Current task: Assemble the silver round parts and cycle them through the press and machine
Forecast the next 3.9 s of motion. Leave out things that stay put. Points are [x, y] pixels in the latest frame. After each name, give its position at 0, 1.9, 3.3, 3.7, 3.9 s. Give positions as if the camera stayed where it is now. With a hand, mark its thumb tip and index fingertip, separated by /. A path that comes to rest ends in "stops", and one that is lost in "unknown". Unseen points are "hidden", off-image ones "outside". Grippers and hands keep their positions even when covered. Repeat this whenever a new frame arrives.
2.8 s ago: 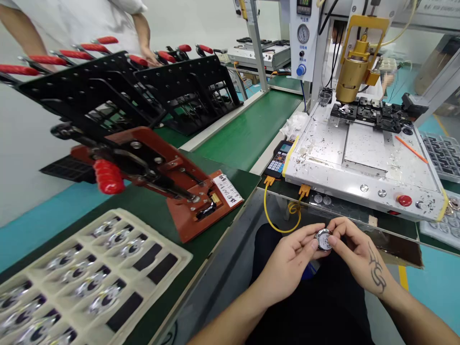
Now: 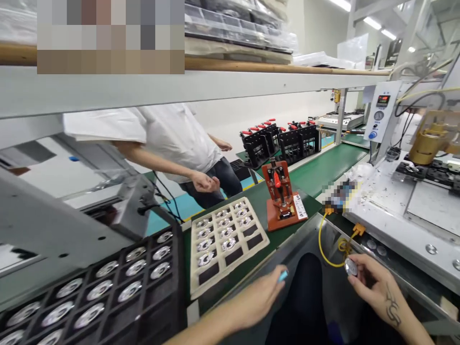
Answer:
silver watch case: [351, 267] hidden [380, 320] stops
light blue lighter: [283, 276] [333, 220] outside outside outside
left hand: [285, 278]/[286, 275] [336, 215]/[333, 221] outside outside outside
right hand: [351, 275]/[347, 262] [371, 316]/[369, 310] [382, 326]/[376, 318] stops

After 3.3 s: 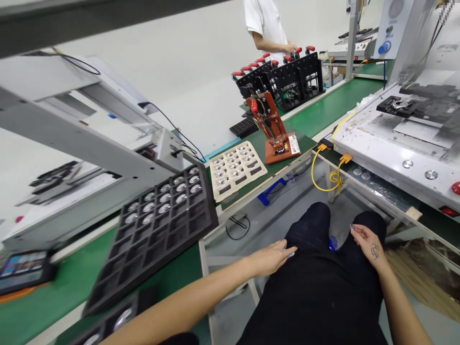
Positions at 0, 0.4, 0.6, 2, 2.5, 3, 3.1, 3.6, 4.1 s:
silver watch case: [352, 228] [353, 229] [352, 229] [350, 232] [350, 232] [333, 213] [323, 200] [304, 161] [283, 140]
light blue lighter: [291, 255] [294, 246] [295, 247] hidden hidden hidden hidden hidden hidden
red-handled press lever: [254, 106] [254, 106] [254, 106] [254, 106] [254, 106] [254, 106] [255, 116] [232, 46] [248, 74]
left hand: [288, 260]/[298, 251] [293, 250]/[293, 250] [291, 254]/[294, 249] [294, 240]/[302, 230] [289, 245]/[301, 233] [276, 178]/[282, 174] [256, 108]/[260, 121] [219, 26]/[228, 39] [276, 151]/[275, 149]
right hand: [351, 231]/[351, 228] [351, 231]/[351, 228] [351, 232]/[351, 228] [349, 235]/[350, 231] [348, 234]/[348, 230] [330, 218]/[330, 211] [322, 204]/[322, 197] [302, 167]/[303, 161] [285, 146]/[283, 140]

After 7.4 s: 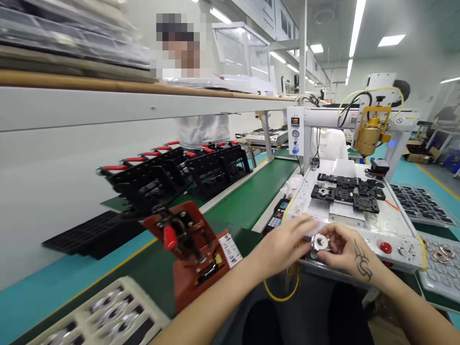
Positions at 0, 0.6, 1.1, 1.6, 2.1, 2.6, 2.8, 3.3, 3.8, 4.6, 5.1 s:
silver watch case: [320, 241] [362, 201] [322, 190] [327, 176] [327, 176] [327, 176] [327, 176] [327, 176] [327, 176] hidden hidden
silver watch case: [323, 192] [325, 188] [297, 187] [292, 222] [325, 268] [321, 279] [320, 278] [327, 264] [313, 276] [309, 286] [311, 286]
round silver case back: hidden hidden hidden hidden hidden hidden hidden [359, 276] [335, 282] [314, 292] [315, 292]
clear plastic strip tray: hidden hidden hidden [327, 249] [327, 249] [336, 255] [337, 254] [343, 268] [326, 255] hidden hidden
left hand: [309, 236]/[316, 220] [323, 195]/[323, 188] [304, 195]/[301, 185] [296, 233]/[293, 217] [324, 281]/[327, 269] [320, 293]/[325, 277] [319, 295]/[323, 279] [327, 274]/[328, 264] [320, 286]/[315, 272] [308, 287]/[316, 277] [313, 292]/[319, 279]
right hand: [319, 250]/[321, 236] [358, 205]/[362, 199] [321, 195]/[325, 193] [377, 203]/[375, 202] [379, 266]/[378, 265] [327, 269]/[323, 264] [329, 275]/[323, 273] [359, 276]/[357, 275] [336, 276]/[339, 284] [318, 286]/[323, 299] [319, 287]/[325, 299]

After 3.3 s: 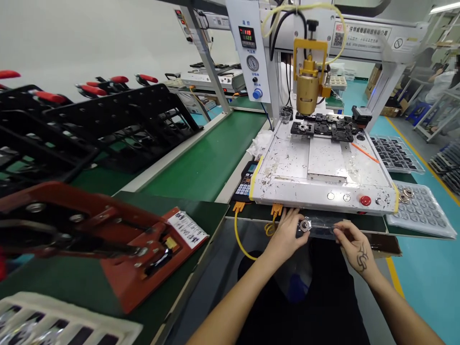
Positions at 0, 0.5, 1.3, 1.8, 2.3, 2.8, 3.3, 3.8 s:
silver watch case: [305, 225] [290, 248] [287, 262] [289, 261] [285, 261] [272, 264] [244, 253] [185, 246]
round silver case back: [336, 230] [314, 243] [292, 261] [293, 260] [288, 258] [277, 258] [252, 245] [197, 237]
clear plastic strip tray: [321, 226] [304, 220] hidden hidden hidden hidden hidden hidden
left hand: [305, 232]/[306, 224] [299, 254]/[293, 238] [285, 262]/[293, 245] [291, 265]/[296, 246] [289, 268]/[291, 240] [280, 264]/[279, 264] [40, 286]/[57, 299] unknown
right hand: [336, 230]/[333, 229] [315, 239]/[318, 243] [296, 255]/[302, 263] [298, 254]/[304, 263] [293, 260]/[290, 259] [281, 270]/[274, 246] [258, 251]/[245, 239] [196, 249]/[197, 234]

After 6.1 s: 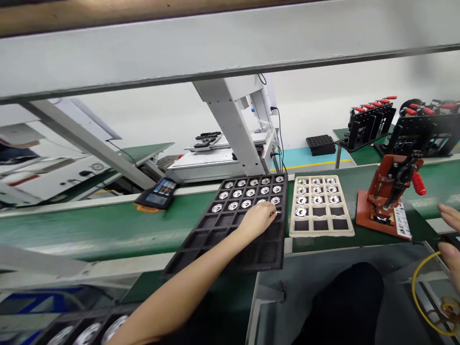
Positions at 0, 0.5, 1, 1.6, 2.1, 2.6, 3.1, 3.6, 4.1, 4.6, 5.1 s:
silver watch case: [301, 212] [301, 212] [326, 205] outside hidden hidden outside hidden hidden hidden hidden
left hand: [276, 213]/[276, 217] [288, 208]/[290, 211] [331, 211]/[330, 210] outside outside outside outside outside outside outside outside

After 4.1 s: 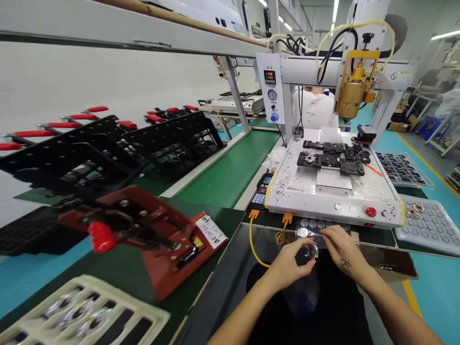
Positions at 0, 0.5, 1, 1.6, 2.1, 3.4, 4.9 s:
silver watch case: [310, 252] [295, 243] [300, 237] [293, 258] [288, 266] [289, 267] [239, 271]
round silver case back: hidden hidden hidden [315, 249] [311, 263] [297, 266] [260, 253]
left hand: [310, 262]/[314, 244] [300, 254]/[301, 243] [306, 245]/[307, 234] [299, 264]/[297, 247] [290, 266]/[298, 252] [299, 275]/[302, 256] [164, 261]/[179, 257]
right hand: [326, 236]/[319, 233] [308, 242]/[301, 241] [328, 246]/[322, 245] [313, 245]/[316, 249] [311, 255]/[319, 267] [301, 264]/[308, 273] [263, 265]/[252, 250]

